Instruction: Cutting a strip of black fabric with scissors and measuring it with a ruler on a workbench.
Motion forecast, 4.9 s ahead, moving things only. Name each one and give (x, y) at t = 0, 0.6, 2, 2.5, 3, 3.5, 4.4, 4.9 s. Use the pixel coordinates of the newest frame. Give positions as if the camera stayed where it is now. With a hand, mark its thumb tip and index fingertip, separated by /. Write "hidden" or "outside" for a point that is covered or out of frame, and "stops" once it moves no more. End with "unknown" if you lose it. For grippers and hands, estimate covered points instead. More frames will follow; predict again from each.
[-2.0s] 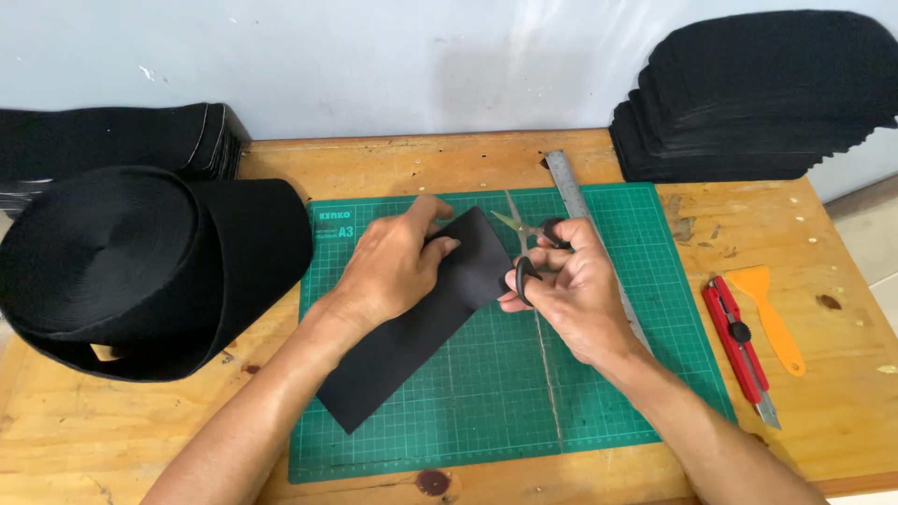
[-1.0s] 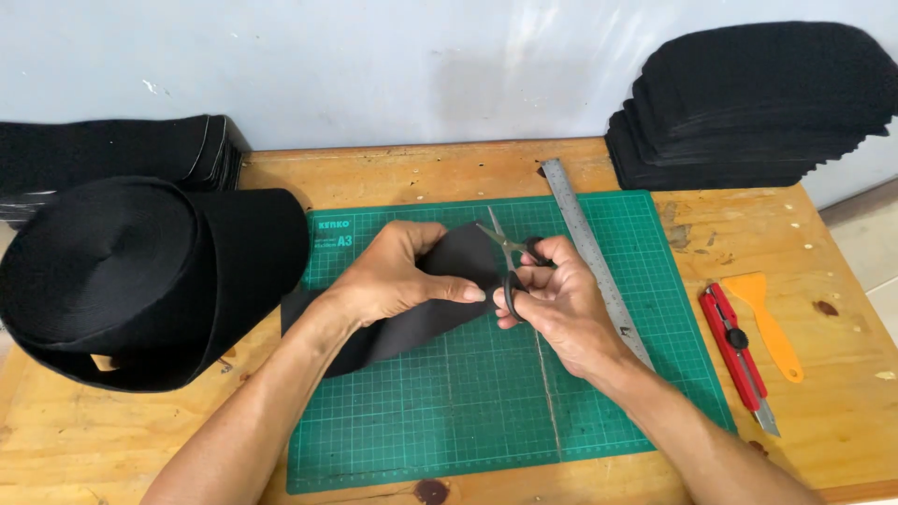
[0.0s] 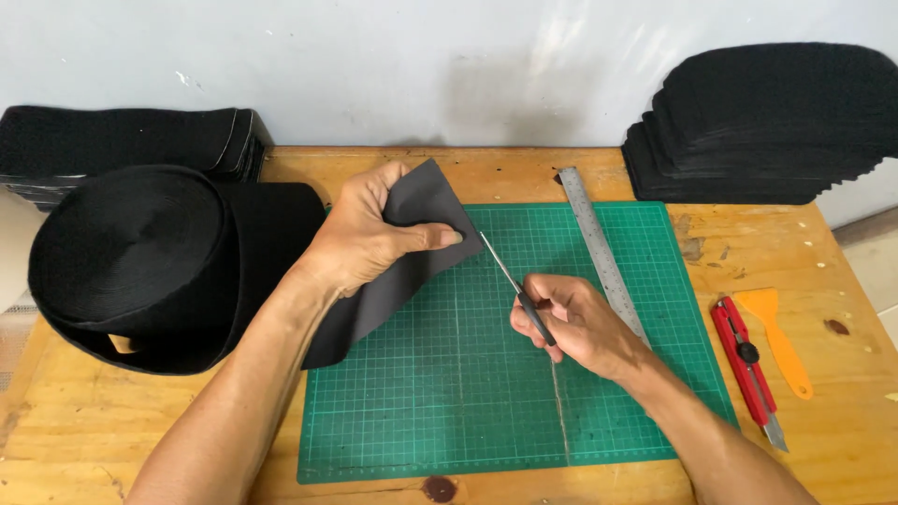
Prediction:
black fabric strip: (398, 281) (400, 283) (404, 284) (406, 284) (405, 285) (404, 285) (410, 294) (411, 298)
left hand: (462, 235)/(435, 208) (470, 237)/(443, 212) (463, 231)/(435, 208) (464, 232)/(436, 209) (467, 235)/(439, 210) (465, 234)/(438, 210) (475, 248)/(450, 223) (474, 255)/(453, 228)

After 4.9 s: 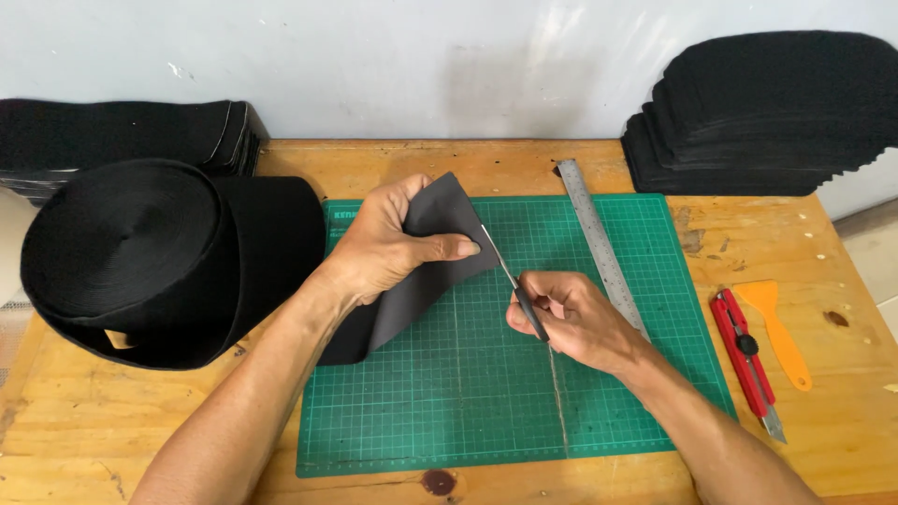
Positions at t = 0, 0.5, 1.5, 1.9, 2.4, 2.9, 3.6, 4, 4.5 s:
black fabric strip: (410, 292) (414, 291) (415, 298) (416, 298) (421, 300) (422, 304) stops
left hand: (473, 247)/(452, 221) (478, 234)/(462, 229) (478, 231)/(466, 237) (480, 233)/(468, 240) (475, 232)/(466, 249) (478, 238)/(471, 253) (482, 238)/(475, 259) stops

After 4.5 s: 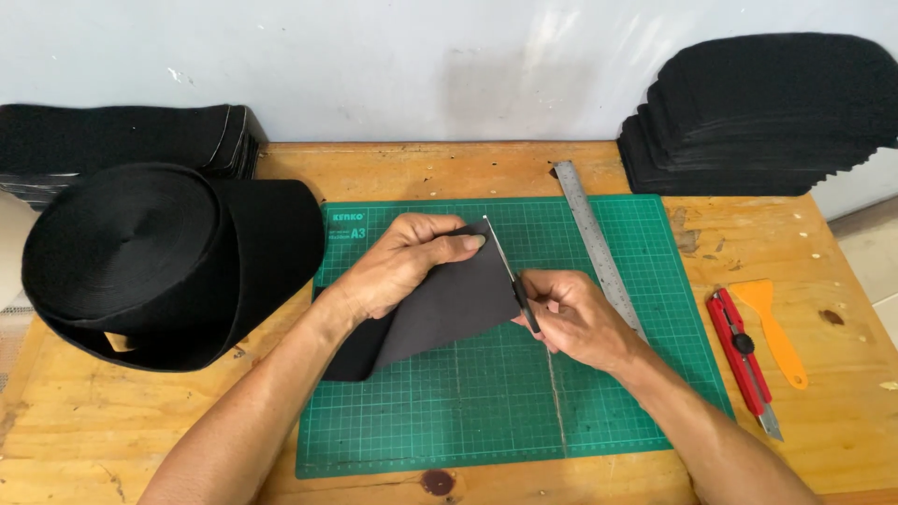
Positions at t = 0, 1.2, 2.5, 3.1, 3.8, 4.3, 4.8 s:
black fabric strip: (424, 309) (421, 325) (394, 289) (397, 291) stops
black-handled scissors: (514, 278) (528, 256) (510, 288) stops
left hand: (481, 240)/(474, 263) (484, 273)/(487, 257) (467, 239)/(442, 204) (473, 243)/(448, 215) (474, 246)/(447, 218) (475, 247)/(448, 220) (477, 251)/(454, 223)
right hand: (506, 304)/(524, 326) (508, 292)/(533, 259) (503, 315)/(517, 334) (502, 318)/(514, 337) (497, 319)/(514, 338) stops

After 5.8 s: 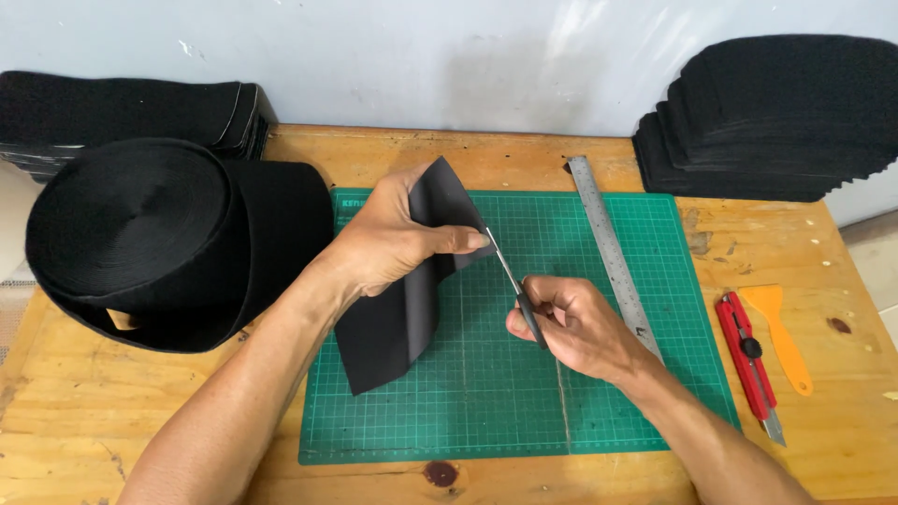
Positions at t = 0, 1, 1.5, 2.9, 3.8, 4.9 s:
black fabric strip: (413, 283) (416, 287) (413, 287) (412, 288) (413, 290) (416, 304)
left hand: (490, 244)/(465, 216) (495, 254)/(473, 223) (484, 242)/(465, 219) (487, 246)/(466, 218) (488, 247)/(470, 216) (506, 271)/(492, 234)

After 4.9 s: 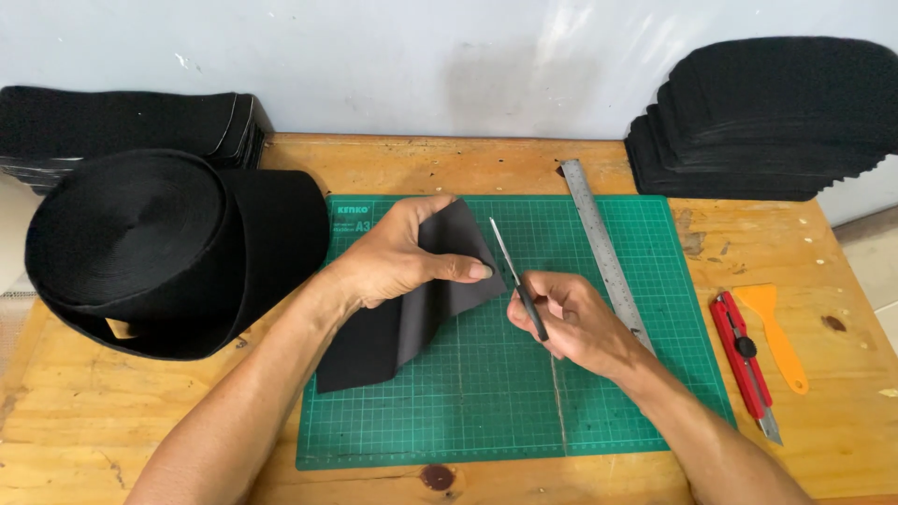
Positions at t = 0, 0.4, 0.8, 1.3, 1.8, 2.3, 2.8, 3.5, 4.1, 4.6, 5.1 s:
black fabric strip: (410, 309) (415, 306) (418, 302) (418, 307) (422, 316) (422, 316) (422, 316) (389, 233) (411, 253) (456, 312) (429, 307)
black-handled scissors: (518, 283) (509, 287) (518, 287) (513, 292) (521, 250) (515, 257) (539, 236) (626, 186) (600, 189) (601, 208) (583, 224)
left hand: (497, 275)/(483, 238) (490, 259)/(479, 249) (472, 235)/(470, 241) (479, 257)/(482, 259) (489, 296)/(475, 210) (492, 231)/(487, 220) (478, 245)/(464, 201) (399, 173)/(379, 178) (424, 183)/(394, 202) (482, 251)/(483, 253) (447, 247)/(465, 226)
right hand: (502, 306)/(530, 330) (498, 311)/(522, 331) (503, 307)/(525, 329) (500, 315)/(529, 333) (528, 290)/(560, 266) (517, 294)/(559, 261) (540, 287)/(580, 247) (605, 220)/(632, 217) (583, 240)/(591, 258) (554, 255)/(578, 225) (576, 269)/(593, 248)

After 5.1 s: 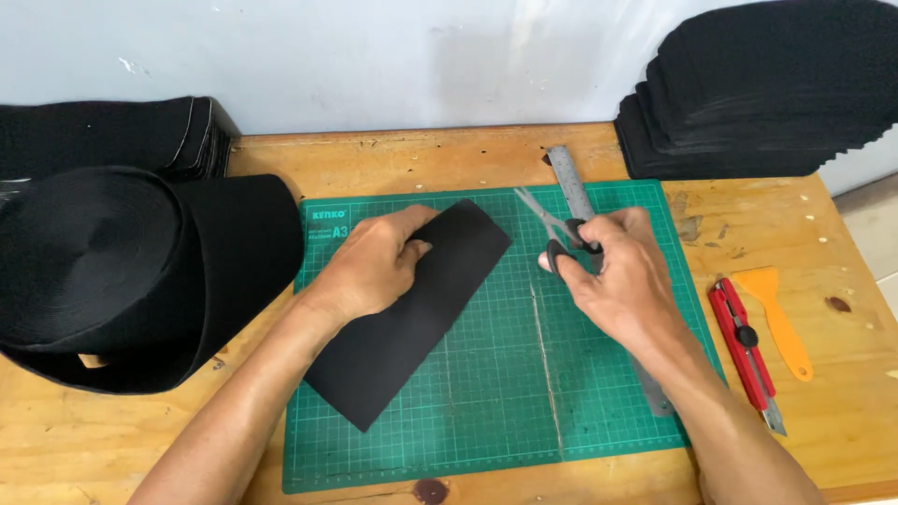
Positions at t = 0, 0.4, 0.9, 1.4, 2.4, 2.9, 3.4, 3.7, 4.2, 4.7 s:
black fabric strip: (410, 311) (451, 306) (452, 291) (455, 287) (421, 266) (421, 266) (461, 278) (489, 259) (493, 265) (493, 269)
black-handled scissors: (554, 229) (639, 231) (639, 244) stops
steel ruler: (578, 203) (578, 203) (600, 268) (585, 270) (578, 229) (474, 279) (450, 312) (479, 288) (462, 295) (436, 308)
left hand: (425, 247)/(444, 222) (483, 293)/(475, 231) (471, 316)/(469, 251) (469, 309)/(473, 243) (520, 323)/(522, 321) (385, 293)/(394, 288) (350, 316)/(346, 320) (376, 289)/(371, 274) (355, 294)/(377, 289) (350, 315)/(378, 300)
right hand: (563, 260)/(580, 237) (630, 254)/(661, 260) (607, 289)/(616, 284) (599, 295)/(605, 257) (553, 253)/(556, 254) (608, 214)/(633, 198) (563, 276)/(563, 277) (589, 262)/(592, 272) (573, 274)/(577, 269) (577, 280)/(577, 280)

